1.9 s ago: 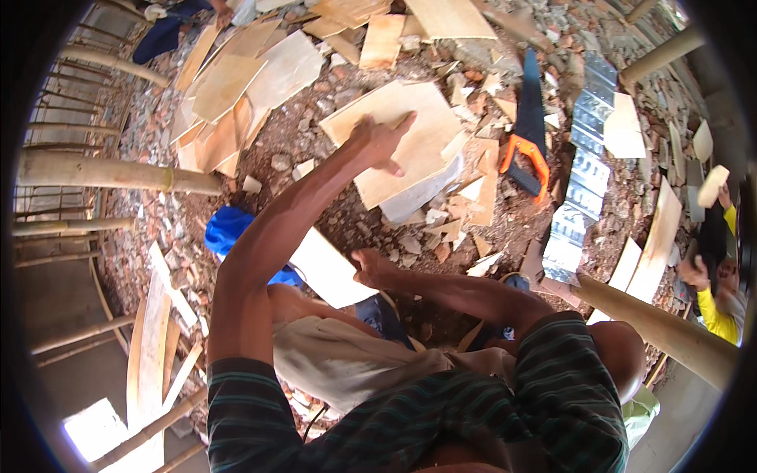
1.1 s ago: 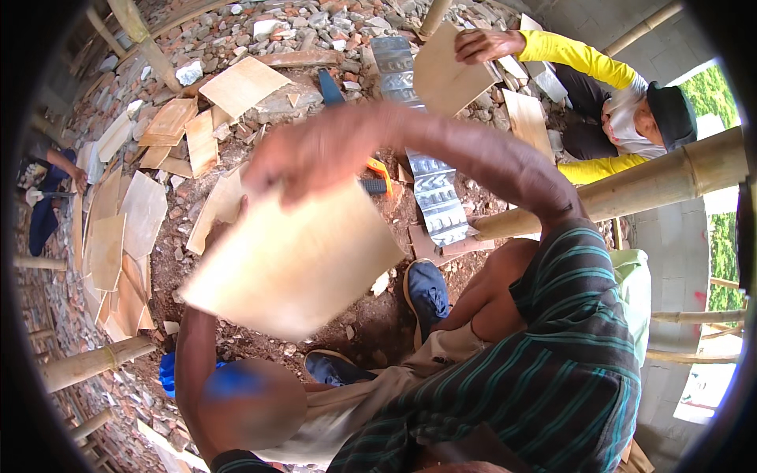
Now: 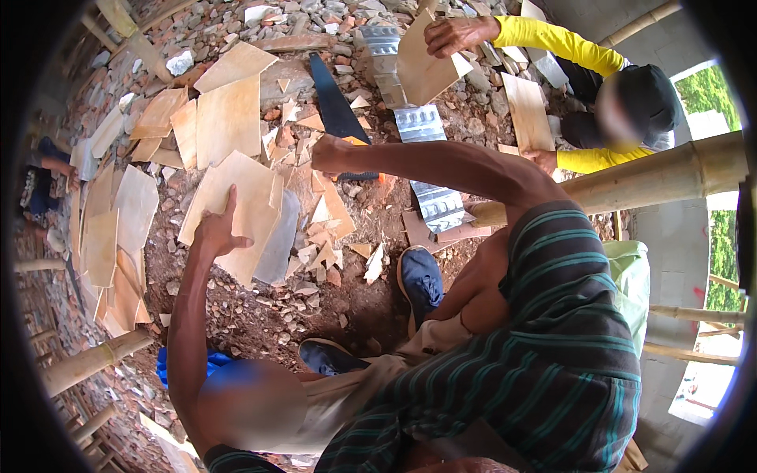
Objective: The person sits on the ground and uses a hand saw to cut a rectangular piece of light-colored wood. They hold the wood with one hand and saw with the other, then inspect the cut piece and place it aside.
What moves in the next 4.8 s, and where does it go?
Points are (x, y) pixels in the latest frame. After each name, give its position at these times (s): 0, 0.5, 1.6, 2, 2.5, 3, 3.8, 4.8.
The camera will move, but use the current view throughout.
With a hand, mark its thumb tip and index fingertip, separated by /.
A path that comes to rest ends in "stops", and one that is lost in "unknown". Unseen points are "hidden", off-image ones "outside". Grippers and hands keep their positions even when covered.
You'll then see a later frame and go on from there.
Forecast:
blue bag with white print: (199, 368) (199, 368) (199, 368) (199, 368) (199, 368) (199, 368) (212, 403) (316, 446)
left hand: (247, 245)/(231, 185) (248, 238)/(233, 178) (246, 240)/(233, 184) (254, 238)/(235, 181) (265, 231)/(242, 176) (179, 310)/(145, 322) (190, 421)/(191, 419) (257, 354)/(252, 357)
right hand: (322, 170)/(326, 168) (367, 194)/(367, 190) (365, 166)/(345, 149) (367, 165)/(348, 151) (361, 161)/(346, 147) (353, 145)/(344, 138) (376, 164)/(367, 157) (369, 175)/(360, 171)

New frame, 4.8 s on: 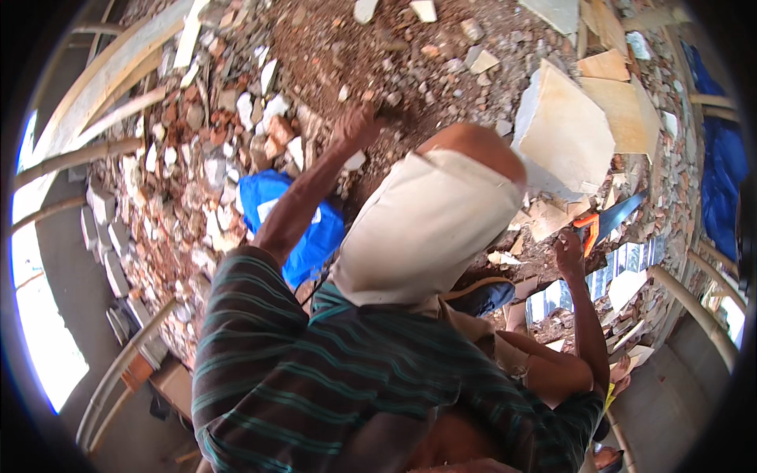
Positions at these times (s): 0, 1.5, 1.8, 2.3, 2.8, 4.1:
thin pencil: hidden (567, 215) (592, 206) (590, 193) (592, 186) (563, 174)
left hand: (376, 120)/(368, 111) (566, 164)/(583, 147) (541, 165)/(582, 141) stops
right hand: (560, 241)/(563, 233) (561, 221)/(555, 217) (592, 218)/(586, 221) (585, 202)/(587, 198) (586, 194)/(584, 198) (554, 184)/(551, 182)

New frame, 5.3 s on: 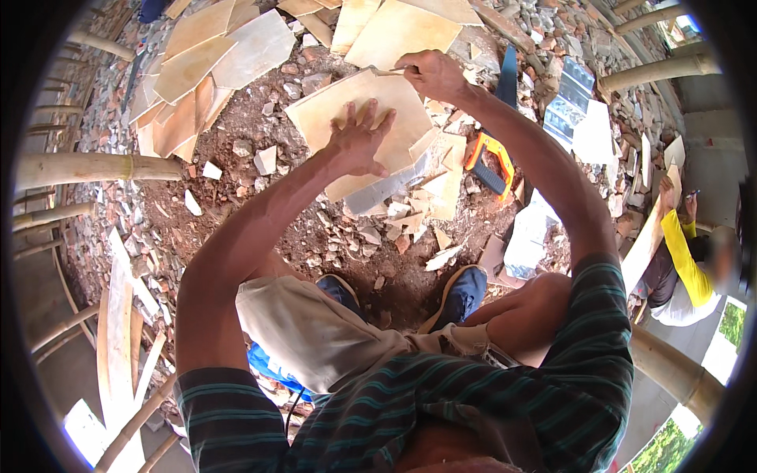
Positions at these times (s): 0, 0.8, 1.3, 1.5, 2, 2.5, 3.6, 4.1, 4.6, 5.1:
thin pencil: (394, 71) (375, 74) (390, 58) (382, 80) (379, 81) (377, 78) (396, 73) (382, 77) hidden hidden
right hand: (410, 73)/(401, 71) (385, 83)/(386, 85) (395, 67)/(387, 70) (387, 73)/(387, 79) (390, 79)/(387, 84) (386, 76)/(380, 78) (407, 71)/(400, 75) (393, 75)/(388, 80) (465, 95)/(464, 95) (474, 170)/(468, 163)

